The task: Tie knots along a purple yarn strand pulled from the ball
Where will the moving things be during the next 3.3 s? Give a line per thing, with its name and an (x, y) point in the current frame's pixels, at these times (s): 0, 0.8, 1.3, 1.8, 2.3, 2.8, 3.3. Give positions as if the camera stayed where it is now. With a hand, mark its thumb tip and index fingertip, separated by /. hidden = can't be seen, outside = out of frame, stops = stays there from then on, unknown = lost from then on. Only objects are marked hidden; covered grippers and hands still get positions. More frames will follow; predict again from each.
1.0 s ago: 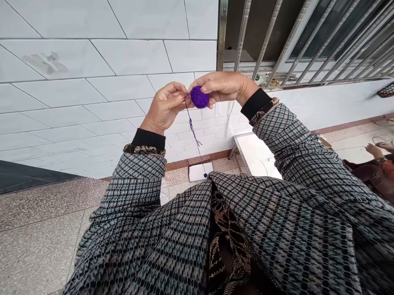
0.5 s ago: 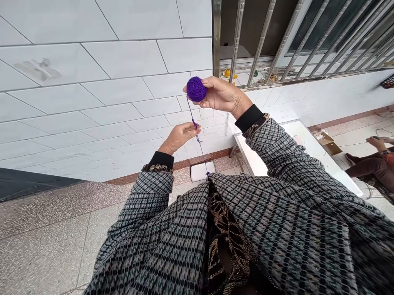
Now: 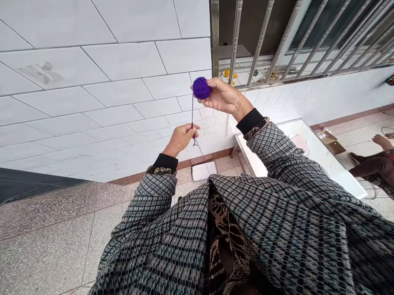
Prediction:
purple yarn ball: (201, 88) (222, 20) outside outside (213, 0) (196, 50) outside
purple yarn strand: (193, 127) (197, 120) (196, 111) (193, 111) (188, 111) (170, 106) (176, 97)
left hand: (198, 128)/(199, 131) (200, 142)/(198, 144) (197, 143)/(198, 142) (197, 119)/(196, 113) (183, 113)/(188, 104) (156, 86)/(163, 88) (177, 102)/(178, 100)
right hand: (199, 68)/(201, 90) (232, 9)/(209, 13) outside outside outside (196, 19)/(197, 38) outside

